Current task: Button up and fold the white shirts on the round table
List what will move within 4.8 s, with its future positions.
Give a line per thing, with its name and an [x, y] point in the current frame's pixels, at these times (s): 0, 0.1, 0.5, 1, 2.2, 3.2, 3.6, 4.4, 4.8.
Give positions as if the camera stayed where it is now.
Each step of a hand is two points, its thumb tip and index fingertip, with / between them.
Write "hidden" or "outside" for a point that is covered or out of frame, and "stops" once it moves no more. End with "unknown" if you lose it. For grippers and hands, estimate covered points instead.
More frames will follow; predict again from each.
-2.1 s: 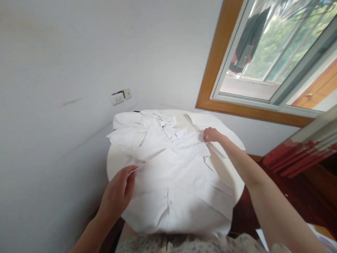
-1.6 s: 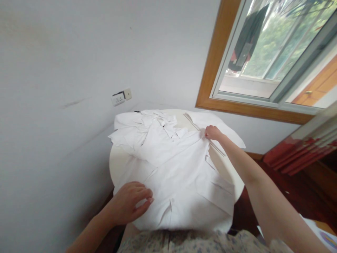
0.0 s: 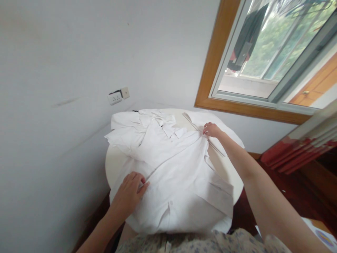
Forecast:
white shirt with pocket flaps: [175, 177] [175, 177] [174, 176] [174, 177] [177, 176] [175, 177] [176, 178] [173, 176] [172, 170]
left hand: [147, 182]/[143, 185] [143, 181]/[139, 184] [127, 187]/[121, 190] [125, 189]/[120, 193] [131, 187]/[129, 188] [127, 189]/[125, 192] [126, 191]/[120, 194] [157, 126]/[153, 124] [150, 118]/[148, 118]
right hand: [206, 133]/[204, 133] [206, 132]/[204, 133] [202, 133]/[197, 133] [199, 130]/[198, 130] [214, 149]/[210, 147] [192, 146]/[193, 138] [190, 145]/[190, 137] [190, 130]/[192, 129] [194, 121]/[194, 121]

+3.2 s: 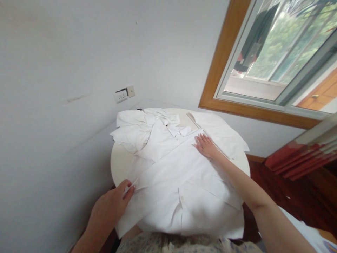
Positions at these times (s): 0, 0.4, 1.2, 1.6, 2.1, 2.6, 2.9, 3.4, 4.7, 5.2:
white shirt with pocket flaps: [179, 177] [180, 178] [176, 176] [175, 170] [175, 174] stops
left hand: [132, 187]/[130, 189] [131, 188]/[124, 191] [162, 125]/[157, 123] [155, 117]/[153, 117] [172, 134]/[173, 130] [172, 134]/[174, 127] [172, 132]/[173, 126] [159, 131]/[161, 124] [155, 127]/[149, 128] [155, 124]/[154, 124]
right hand: [197, 146]/[197, 138] [194, 145]/[195, 138] [195, 130]/[196, 130] [199, 122]/[199, 122] [184, 135]/[184, 133] [180, 134]/[184, 128] [179, 132]/[182, 127] [172, 143]/[175, 137] [200, 133]/[201, 133] [200, 126]/[200, 125]

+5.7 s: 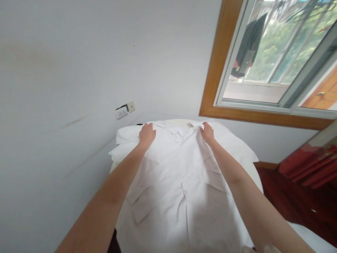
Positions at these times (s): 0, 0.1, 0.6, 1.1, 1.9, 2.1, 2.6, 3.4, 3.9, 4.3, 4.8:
white shirt with pocket flaps: [182, 181] [182, 181] [182, 183] [184, 187] [184, 187] [184, 188] [184, 192] [184, 193] [183, 188] [184, 155] [180, 145]
left hand: [155, 129]/[153, 124] [159, 133]/[158, 127] [167, 165]/[169, 157] [157, 180]/[162, 172] [177, 229]/[188, 212] [180, 234]/[190, 217] outside [116, 244]/[136, 236] [125, 231]/[134, 221] [141, 139]/[142, 141] [156, 129]/[155, 123]
right hand: [202, 127]/[203, 124] [199, 132]/[199, 127] [190, 159]/[190, 150] [204, 172]/[201, 162] [192, 210]/[191, 208] [194, 204]/[192, 206] [198, 245]/[188, 226] [270, 233]/[245, 217] [263, 224]/[249, 213] [227, 136]/[224, 140] [204, 128]/[207, 124]

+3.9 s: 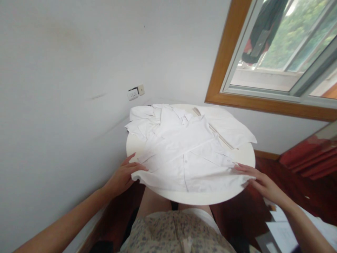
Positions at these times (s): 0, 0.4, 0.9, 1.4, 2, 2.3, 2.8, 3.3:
white shirt with pocket flaps: [184, 152] [187, 128] [183, 124] [179, 127] [183, 127] [188, 138] [190, 156] [189, 158]
left hand: [140, 175]/[146, 171] [151, 111]/[152, 115] [163, 108]/[162, 102] [164, 111]/[162, 106] [177, 134]/[178, 129] [178, 144]/[181, 137] [173, 163]/[179, 152] [154, 147]/[146, 147]
right hand: [247, 179]/[237, 173] [227, 114]/[224, 119] [207, 109]/[210, 107] [195, 120]/[196, 116] [190, 133]/[190, 128] [194, 147]/[195, 139] [210, 177]/[213, 164] unknown

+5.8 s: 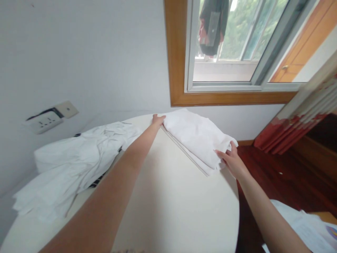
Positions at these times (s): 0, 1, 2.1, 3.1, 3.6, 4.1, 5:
white shirt with pocket flaps: [197, 137] [188, 140] [178, 162] stops
white long-sleeved shirt: [76, 163] [76, 163] [78, 165] [77, 163] [75, 182] [126, 198] [138, 241]
right hand: [217, 151]/[230, 141] [192, 163]/[195, 151] [120, 192]/[119, 184] [104, 167]/[112, 165] unknown

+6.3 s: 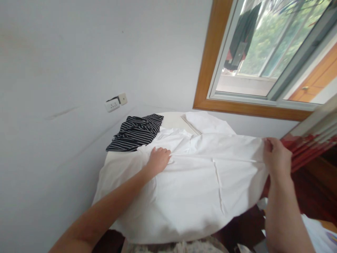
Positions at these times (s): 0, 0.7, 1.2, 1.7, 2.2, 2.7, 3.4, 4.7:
white long-sleeved shirt: [182, 181] [168, 185] [164, 183] [167, 177] [169, 180] [170, 180] [171, 180] [172, 180]
right hand: [265, 142]/[263, 141] [206, 156]/[202, 161] [169, 195]/[162, 183] [169, 208]/[159, 186] [209, 148]/[208, 149] [209, 144]/[209, 144] [289, 126]/[287, 127] [214, 123]/[217, 123]

